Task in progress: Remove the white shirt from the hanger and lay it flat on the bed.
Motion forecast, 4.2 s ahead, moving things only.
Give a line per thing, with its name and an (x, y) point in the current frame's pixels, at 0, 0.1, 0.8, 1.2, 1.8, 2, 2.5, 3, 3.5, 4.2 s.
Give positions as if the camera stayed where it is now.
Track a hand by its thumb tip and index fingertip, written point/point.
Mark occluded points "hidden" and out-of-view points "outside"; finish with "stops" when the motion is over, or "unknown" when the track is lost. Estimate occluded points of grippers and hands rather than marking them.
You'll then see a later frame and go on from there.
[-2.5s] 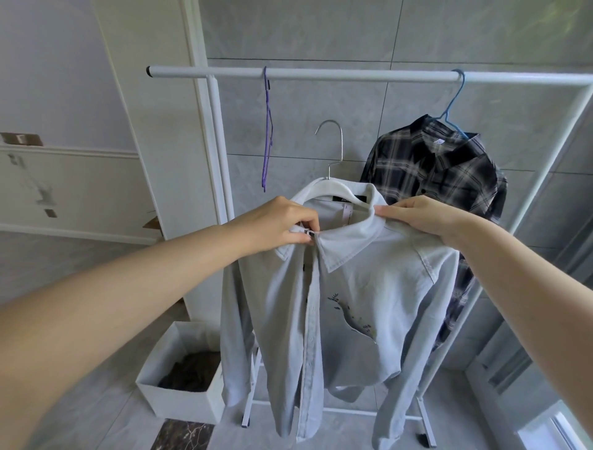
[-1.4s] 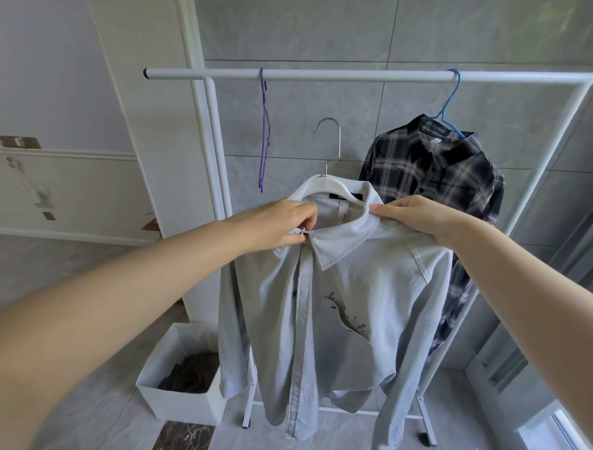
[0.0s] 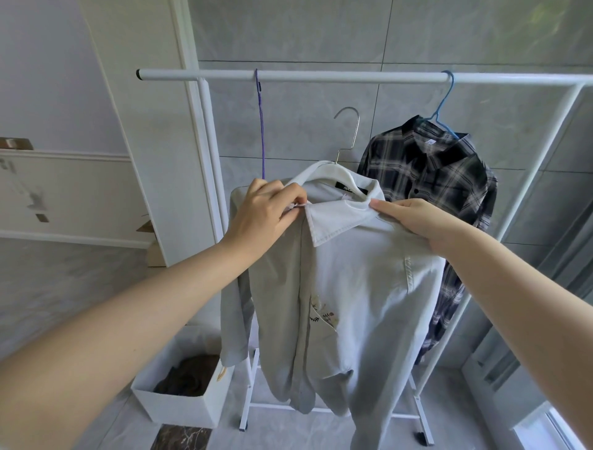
white button-up shirt: (334, 288) (334, 288) (330, 286) (324, 286) (319, 293) (318, 292) (292, 295) (281, 309) (250, 319) (224, 324)
white hanger with metal hook: (332, 172) (332, 173) (330, 172) (331, 171) (330, 178) (333, 175) (318, 168) (313, 181) (316, 213) (353, 211)
left hand: (295, 205)/(296, 200) (296, 206)/(296, 201) (290, 205)/(290, 204) (300, 222)/(292, 216) (294, 194)/(280, 193) (297, 191)/(280, 191) (288, 177)/(262, 175) (285, 183)/(255, 188) (253, 190)/(240, 204) (227, 205)/(222, 222)
right hand: (367, 201)/(372, 223) (367, 202)/(371, 223) (363, 202)/(368, 223) (363, 202)/(367, 222) (365, 222)/(381, 236) (382, 218)/(390, 225) (413, 232)/(397, 223) (399, 226)/(378, 216) (368, 234)/(356, 244) (400, 237)/(390, 242)

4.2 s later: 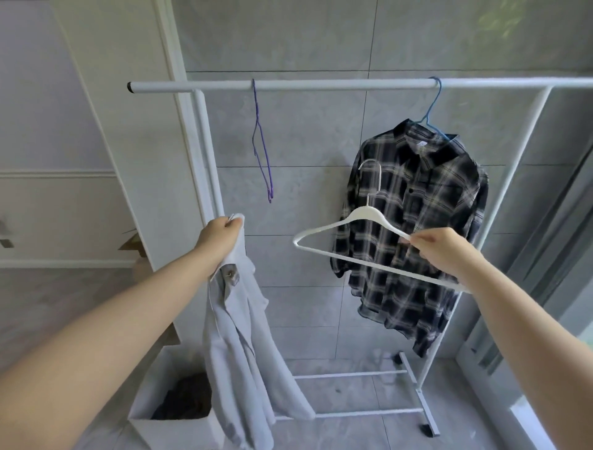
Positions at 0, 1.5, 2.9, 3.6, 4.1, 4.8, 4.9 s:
white button-up shirt: (246, 339) (322, 279) (285, 313) outside outside outside outside
white hanger with metal hook: (366, 214) (353, 131) (354, 144) hidden hidden hidden hidden
left hand: (238, 217)/(234, 234) (319, 218)/(306, 218) (271, 226)/(261, 236) outside unknown
right hand: (412, 236)/(402, 242) (369, 146)/(360, 148) (277, 263)/(290, 257) (114, 353)/(121, 358) outside unknown

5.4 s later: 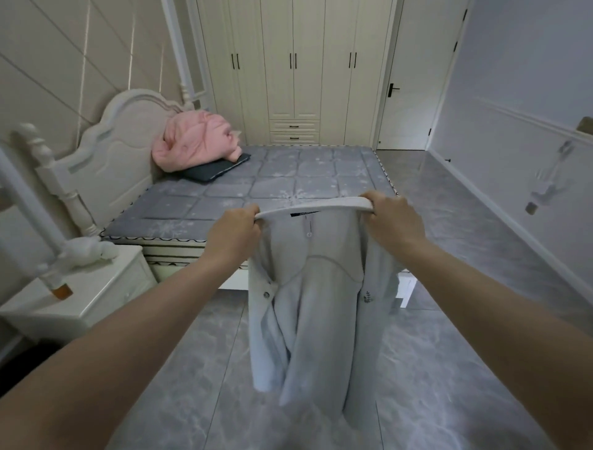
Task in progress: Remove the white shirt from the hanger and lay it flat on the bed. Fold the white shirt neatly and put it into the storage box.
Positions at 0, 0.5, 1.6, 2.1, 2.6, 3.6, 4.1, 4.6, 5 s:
white button-up shirt: (317, 311) (280, 235) (298, 164) (279, 147) (282, 153) (288, 199) (286, 206) stops
left hand: (251, 219)/(251, 226) (251, 170)/(250, 172) (271, 139)/(272, 140) (264, 108)/(262, 112) (272, 119)/(268, 123) (279, 169)/(281, 172) (282, 203)/(283, 201) (275, 211)/(271, 209) (276, 211)/(271, 211)
right hand: (376, 211)/(361, 199) (337, 171)/(337, 168) (319, 131)/(317, 130) (306, 107)/(308, 115) (308, 118)/(310, 123) (305, 171)/(306, 177) (297, 203)/(302, 199) (299, 206)/(303, 204) (285, 220)/(285, 211)

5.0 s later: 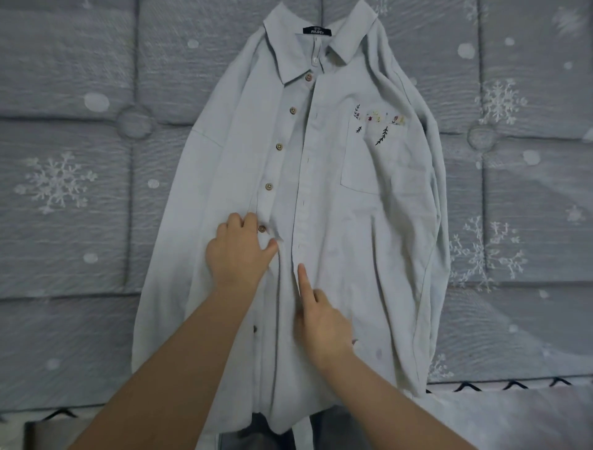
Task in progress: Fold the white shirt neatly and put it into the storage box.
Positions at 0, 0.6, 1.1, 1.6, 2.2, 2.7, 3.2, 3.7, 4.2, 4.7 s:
white button-up shirt: (301, 218) (305, 220) (304, 223) (299, 237) (298, 249) (270, 250) (221, 231) (170, 212) (125, 220) (100, 266)
left hand: (273, 240)/(252, 234) (283, 273)/(278, 260) (289, 323)/(288, 317) (286, 368)/(293, 347) (178, 322)/(153, 303) (101, 289)/(95, 285) outside outside outside outside
right hand: (315, 310)/(311, 261) (299, 226)/(307, 216) (303, 216)/(329, 189) (299, 318)/(298, 322) (294, 288)/(291, 271) (135, 251)/(170, 223) (10, 213)/(50, 166) outside outside outside

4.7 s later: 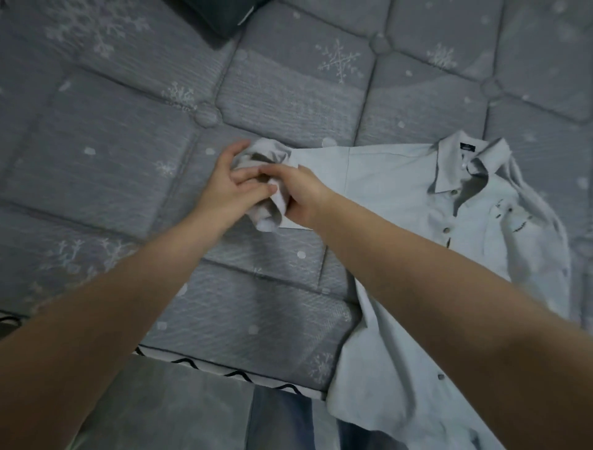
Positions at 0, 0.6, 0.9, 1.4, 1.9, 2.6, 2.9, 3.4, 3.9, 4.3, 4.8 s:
white button-up shirt: (435, 274) (456, 292) (450, 288) (445, 286) (448, 289) (448, 279) (443, 279) (500, 294) (523, 289) (492, 282) (490, 285)
left hand: (270, 189)/(251, 147) (367, 286)/(365, 286) (372, 335)/(358, 325) (325, 355)/(318, 350) (410, 315)/(425, 279) (503, 328)/(494, 314) (581, 346)/(577, 341) outside (586, 311)/(592, 310) (565, 307)/(548, 287) (558, 311)/(564, 311)
right hand: (259, 174)/(256, 178) (473, 252)/(475, 245) (486, 274)/(497, 261) (374, 351)/(367, 329) (430, 298)/(431, 275) (554, 369)/(563, 357) (558, 357)/(553, 357) outside outside (533, 338)/(528, 342) (540, 382)/(537, 379)

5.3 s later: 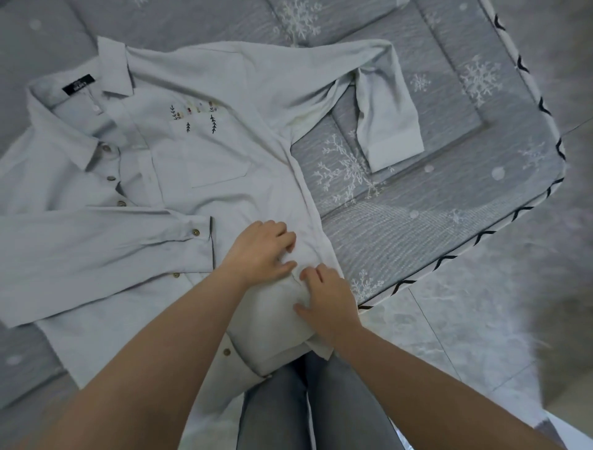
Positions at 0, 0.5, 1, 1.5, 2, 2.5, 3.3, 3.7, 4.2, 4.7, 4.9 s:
white button-up shirt: (171, 232) (167, 232) (176, 220) (199, 195) (205, 187) (192, 182) (154, 253) (146, 254) (151, 245) (157, 241) (159, 232)
left hand: (291, 265)/(283, 249) (298, 272)/(285, 273) (315, 155)/(314, 147) (333, 115)/(333, 86) (383, 148)/(391, 118) (344, 37)/(356, 51) (117, 205)/(155, 198) (137, 293)/(139, 261) (139, 285)/(139, 265) (61, 176)/(73, 147) (78, 150)/(85, 129)
right hand: (295, 305)/(304, 282) (335, 245)/(333, 242) (382, 125)/(389, 146) (475, 57)/(486, 70) (428, 70)/(433, 82) (397, 26)/(396, 32) (204, 232)/(160, 220) (188, 297)/(173, 289) (151, 273)/(158, 252) (149, 181)/(138, 162) (149, 145)/(134, 135)

